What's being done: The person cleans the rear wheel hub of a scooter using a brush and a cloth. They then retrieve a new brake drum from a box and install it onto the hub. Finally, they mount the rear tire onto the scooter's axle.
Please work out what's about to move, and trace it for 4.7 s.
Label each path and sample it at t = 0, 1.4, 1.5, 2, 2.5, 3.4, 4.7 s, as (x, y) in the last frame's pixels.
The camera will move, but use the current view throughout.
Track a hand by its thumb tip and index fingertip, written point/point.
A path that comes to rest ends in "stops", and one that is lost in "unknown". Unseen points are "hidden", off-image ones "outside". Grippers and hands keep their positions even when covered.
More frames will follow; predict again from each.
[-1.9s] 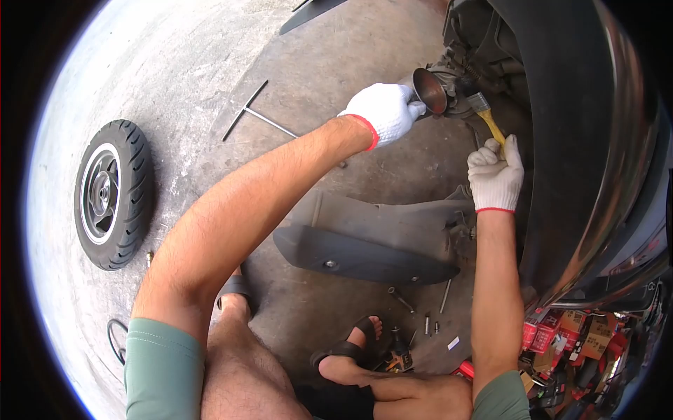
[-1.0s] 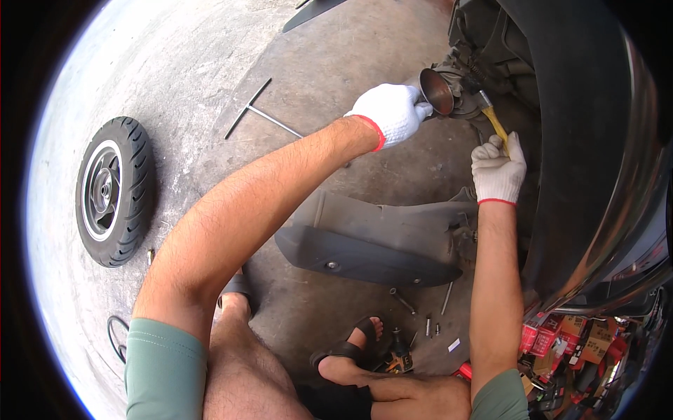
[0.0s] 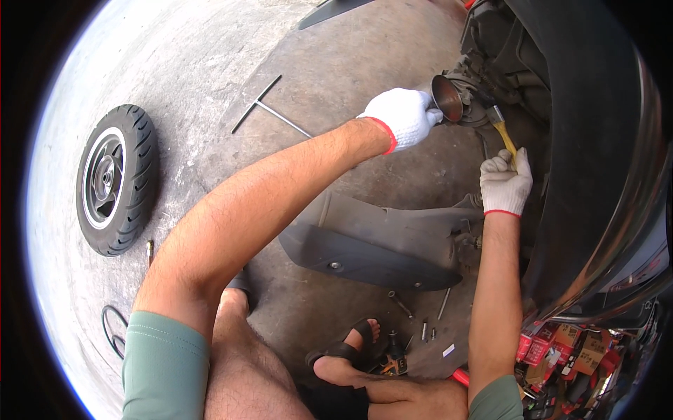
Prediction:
yellow-handled paintbrush: (503, 130) (515, 96) (513, 95) (514, 94) (515, 98) (507, 126) (493, 130)
right hand: (522, 146)/(509, 155) (535, 116)/(521, 124) (534, 114)/(520, 122) (536, 112)/(521, 121) (535, 118)/(523, 127) (529, 144)/(514, 153) (522, 145)/(507, 146)

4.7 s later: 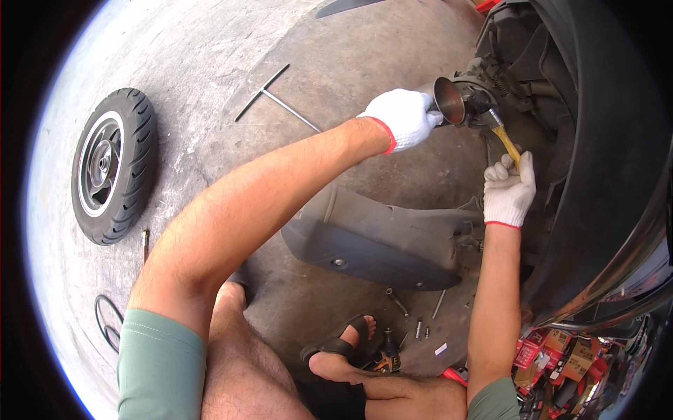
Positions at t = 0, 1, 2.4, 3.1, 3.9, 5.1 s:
small metal cup: (449, 102) hidden (440, 126) (473, 375) outside outside
yellow-handled paintbrush: (503, 135) (504, 145) (456, 155) (465, 391) outside outside
right hand: (530, 153)/(515, 152) (530, 163)/(519, 157) (441, 162)/(446, 148) (457, 393)/(465, 390) outside outside

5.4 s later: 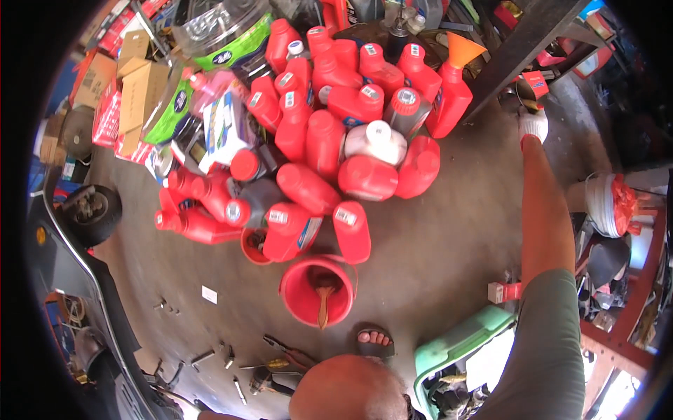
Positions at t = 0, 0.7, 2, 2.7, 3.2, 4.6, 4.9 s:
yellow cloth: (454, 380) hidden (497, 369) (553, 361) outside outside outside
left hand: (194, 380)/(192, 376) (193, 384)/(191, 381) (195, 398)/(198, 397) (200, 418)/(196, 412) outside outside outside
right hand: (521, 104)/(525, 103) (490, 68)/(486, 63) (505, 364)/(523, 348) (569, 328)/(566, 320) outside outside outside

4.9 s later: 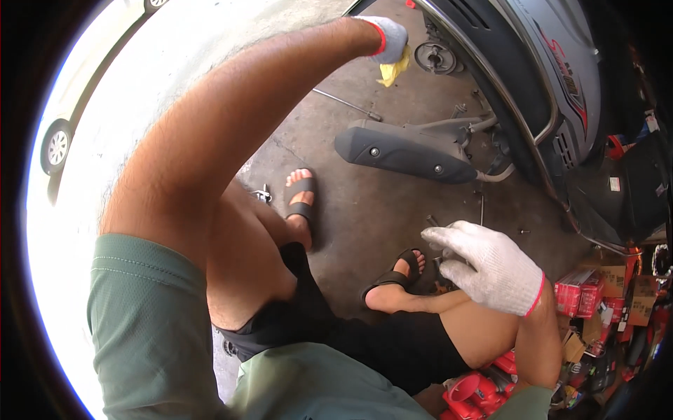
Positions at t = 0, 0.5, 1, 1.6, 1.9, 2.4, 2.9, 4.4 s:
yellow cloth: (394, 69) (409, 65) (445, 46) (429, 58) (427, 64) (427, 56) (423, 56) (433, 60)
left hand: (394, 56)/(391, 50) (404, 63)/(397, 60) (446, 56)/(440, 48) (432, 59)/(421, 60) (427, 62)/(421, 69) (429, 52)/(423, 59) (426, 54)/(421, 56) (437, 56)/(432, 61)
right hand: (453, 268)/(434, 236) (443, 216)/(432, 195) (436, 196)/(429, 182) (445, 190)/(440, 177) (447, 190)/(441, 176) (448, 190)/(443, 176) (449, 189)/(445, 177) (446, 184)/(441, 171)

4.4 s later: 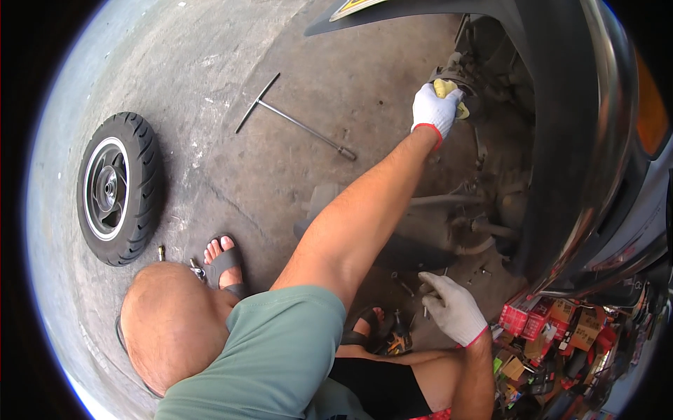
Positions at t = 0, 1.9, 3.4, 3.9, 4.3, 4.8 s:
yellow cloth: (450, 94) (447, 87) (476, 100) (474, 94) stops
left hand: (458, 93)/(447, 94) (450, 89)/(438, 89) (468, 108)/(471, 96) (469, 95)/(460, 80) (469, 109)/(471, 96) (479, 102)/(463, 95)

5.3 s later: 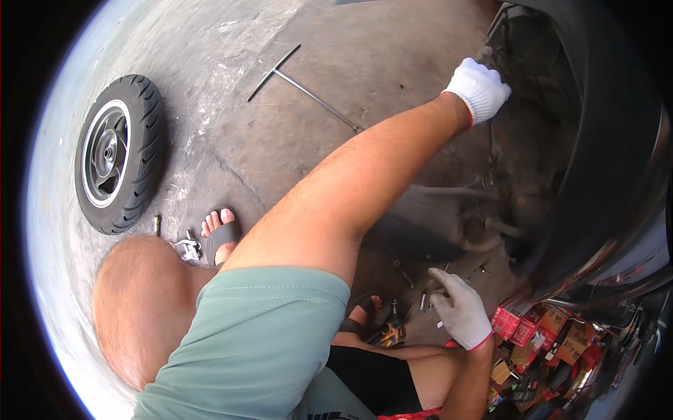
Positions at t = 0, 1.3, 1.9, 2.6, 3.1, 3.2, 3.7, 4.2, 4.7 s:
yellow cloth: hidden hidden (499, 135) (497, 108) (492, 102) (491, 103) (492, 105) (492, 106) (497, 124)
left hand: (492, 94)/(494, 92) (498, 95)/(495, 93) (489, 125)/(484, 126) (474, 112)/(471, 112) (475, 108)/(472, 108) (474, 106)/(470, 105) stops
right hand: (437, 298)/(436, 272) (440, 286)/(438, 262) (508, 144)/(515, 130) (507, 100)/(510, 99) (495, 108)/(501, 90) (499, 109)/(502, 91) (498, 106)/(501, 90) (494, 108)/(500, 90) (502, 125)/(510, 113)

